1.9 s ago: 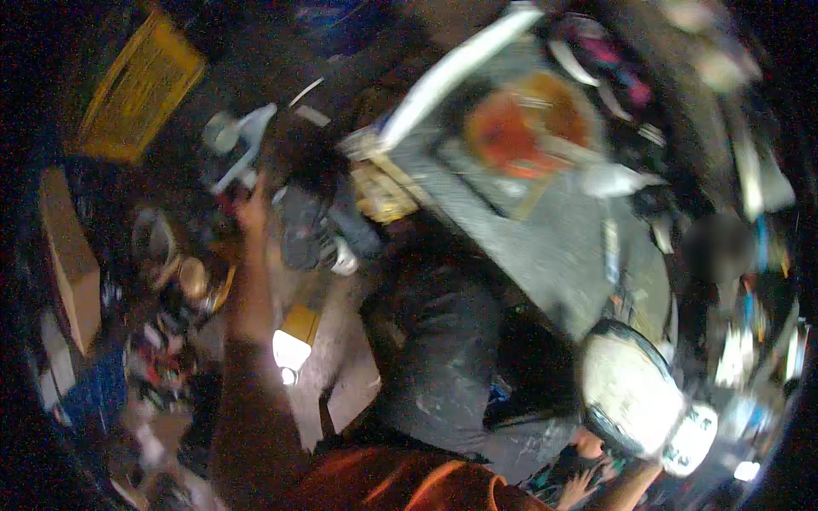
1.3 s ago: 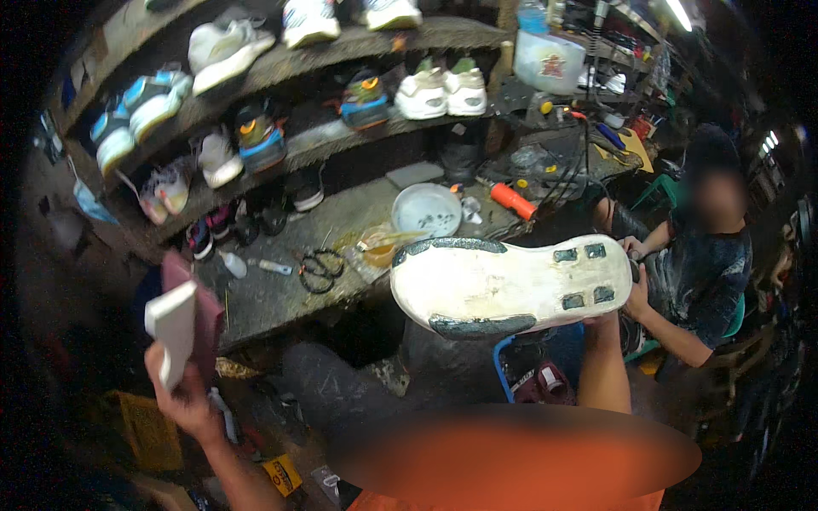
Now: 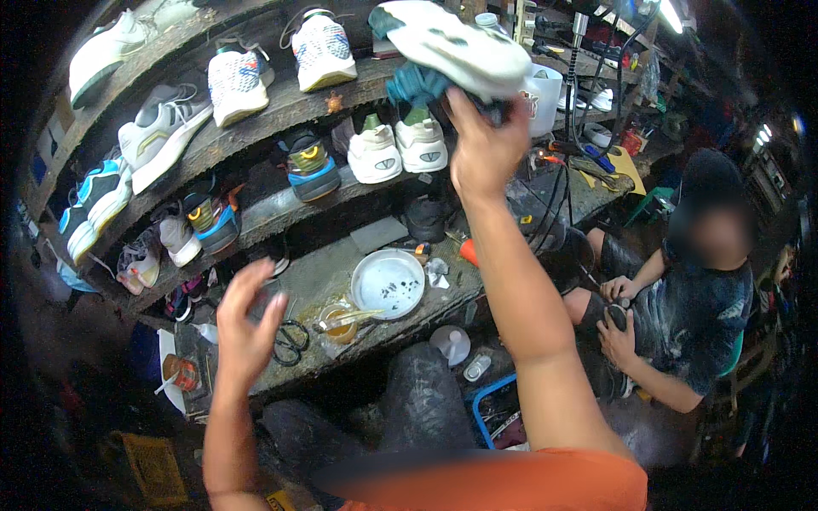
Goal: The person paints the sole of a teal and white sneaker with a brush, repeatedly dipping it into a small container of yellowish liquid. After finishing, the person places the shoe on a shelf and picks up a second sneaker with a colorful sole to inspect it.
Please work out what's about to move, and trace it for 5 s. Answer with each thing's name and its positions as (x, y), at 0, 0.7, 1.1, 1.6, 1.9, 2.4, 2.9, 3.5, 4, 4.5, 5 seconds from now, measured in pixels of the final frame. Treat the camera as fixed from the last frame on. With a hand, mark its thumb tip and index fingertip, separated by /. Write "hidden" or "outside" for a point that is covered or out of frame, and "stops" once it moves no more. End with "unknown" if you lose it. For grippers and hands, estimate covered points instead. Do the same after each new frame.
teal and white sneaker: (447, 57) (417, 35) (419, 41) (423, 41) (422, 41) stops
white patterned sneaker with yellow sole: (322, 51) (322, 51) (322, 51) (322, 51) (322, 51) (322, 51) (322, 51) (322, 51) (329, 37) (373, 83) outside
left hand: (280, 296)/(271, 264) (263, 416)/(254, 398) (279, 423)/(269, 399) (289, 427)/(278, 401) (298, 435)/(283, 408) (311, 438)/(294, 407) (317, 432)/(299, 400) (317, 442)/(298, 411) (318, 441)/(300, 407) (307, 439)/(290, 408) (318, 430)/(300, 396)
right hand: (453, 100)/(493, 79) (407, 55)/(450, 52) (414, 61)/(444, 50) (412, 55)/(447, 50) (411, 56)/(440, 56) (403, 62)/(448, 63) (321, 105)/(394, 64) (342, 64)/(334, 95) (351, 32)/(354, 48) (466, 155)/(447, 135) outside

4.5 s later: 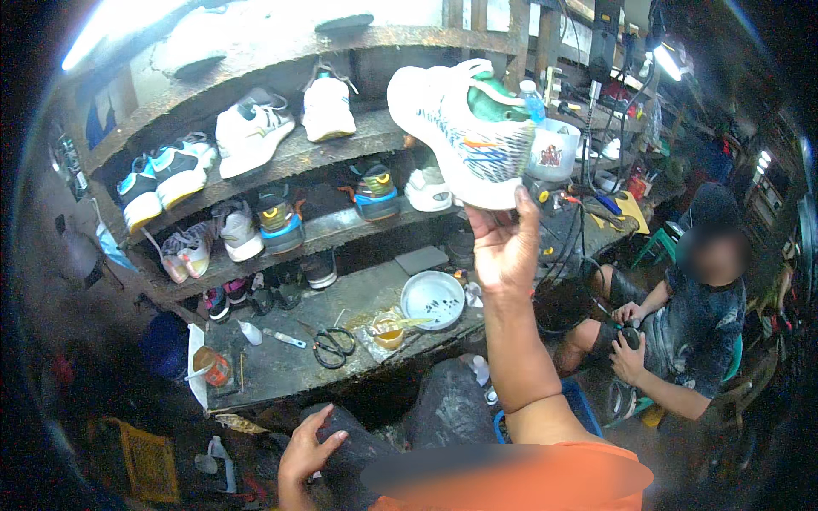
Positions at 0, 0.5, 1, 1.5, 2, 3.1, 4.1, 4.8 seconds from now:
white patterned sneaker with yellow sole: (465, 130) (497, 22) (461, 6) (461, 6) (461, 6) hidden hidden hidden
white patterned sneaker with yellow sole: (329, 106) (329, 106) (329, 106) (325, 103) (328, 94) (317, 450) (432, 421) (420, 424)
left hand: (346, 437)/(330, 408) (360, 427)/(343, 395) (348, 436)/(330, 405) (332, 448)/(312, 421) (331, 448)/(311, 416) (265, 455)/(279, 433) (435, 448)/(416, 398) (398, 422)/(390, 394)
right hand: (522, 187)/(506, 174) (543, 16)/(530, 18) (403, 89)/(391, 110) (338, 112)/(347, 122) (351, 85)/(356, 95) (411, 476)/(379, 458) (468, 393)/(461, 374) (444, 387)/(424, 364)

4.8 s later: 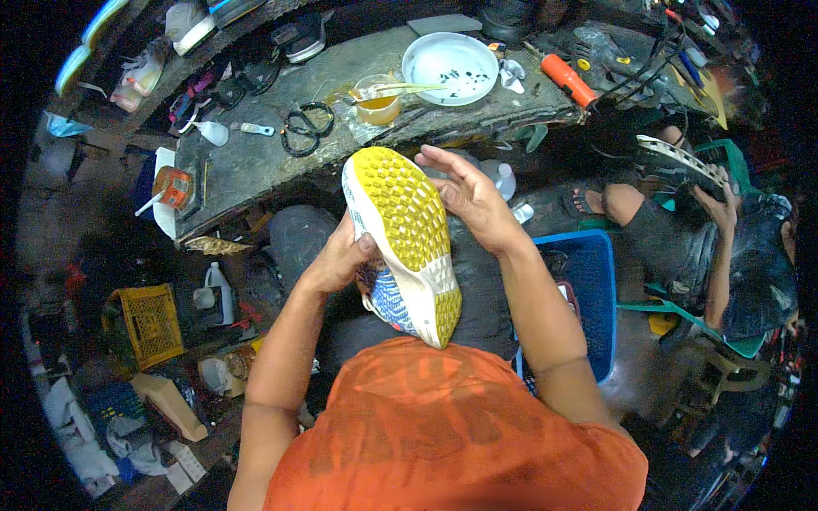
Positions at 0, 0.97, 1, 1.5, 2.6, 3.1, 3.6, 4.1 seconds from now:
white patterned sneaker with yellow sole: (403, 243) (333, 260) (325, 269) (315, 321) (303, 313) (308, 311) (306, 314) (315, 310)
left hand: (369, 237)/(376, 193) (332, 263)/(312, 225) (322, 275)/(302, 235) (308, 338)/(270, 293) (300, 329)/(287, 308) stops
right hand: (445, 189)/(426, 153) (363, 300)/(369, 223) (359, 300)/(361, 230) (318, 331)/(308, 293) (299, 331)/(289, 305) (295, 328)/(288, 308) (310, 336)/(286, 291) (313, 331)/(302, 309)

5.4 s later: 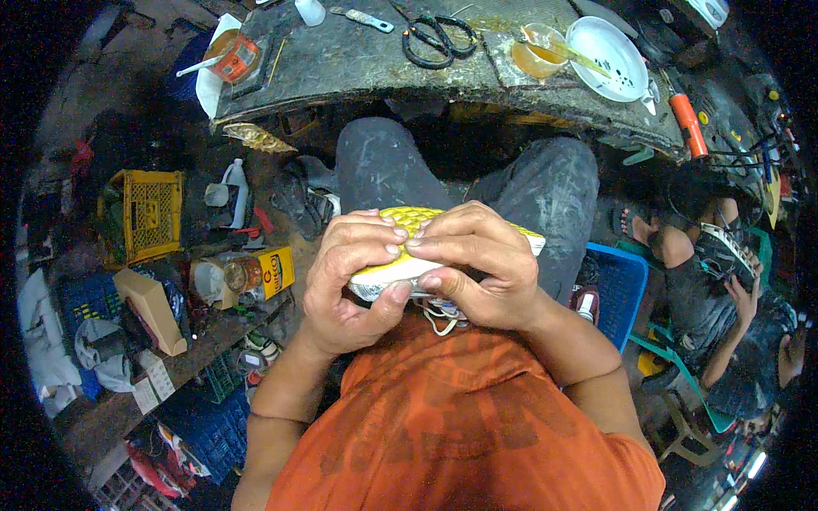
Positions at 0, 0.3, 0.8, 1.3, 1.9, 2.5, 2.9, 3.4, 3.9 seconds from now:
white patterned sneaker with yellow sole: (428, 255) (434, 258) (430, 260) (432, 264) (447, 262) (455, 252) (457, 249) (398, 298) (405, 276)
left hand: (409, 279)/(392, 253) (427, 282)/(419, 269) (360, 271)/(353, 231) (377, 309)/(370, 254) (411, 272)/(410, 239) (458, 259)/(460, 207) (484, 249)/(495, 194) (256, 154)/(263, 122) (290, 326)/(281, 276)
right hand: (420, 281)/(417, 253) (429, 285)/(428, 263) (507, 273)/(521, 187) (506, 267)/(527, 193) (503, 270)/(535, 192) (498, 250)/(533, 182) (508, 230)/(528, 177) (589, 210)/(546, 169) (557, 233)/(501, 217)

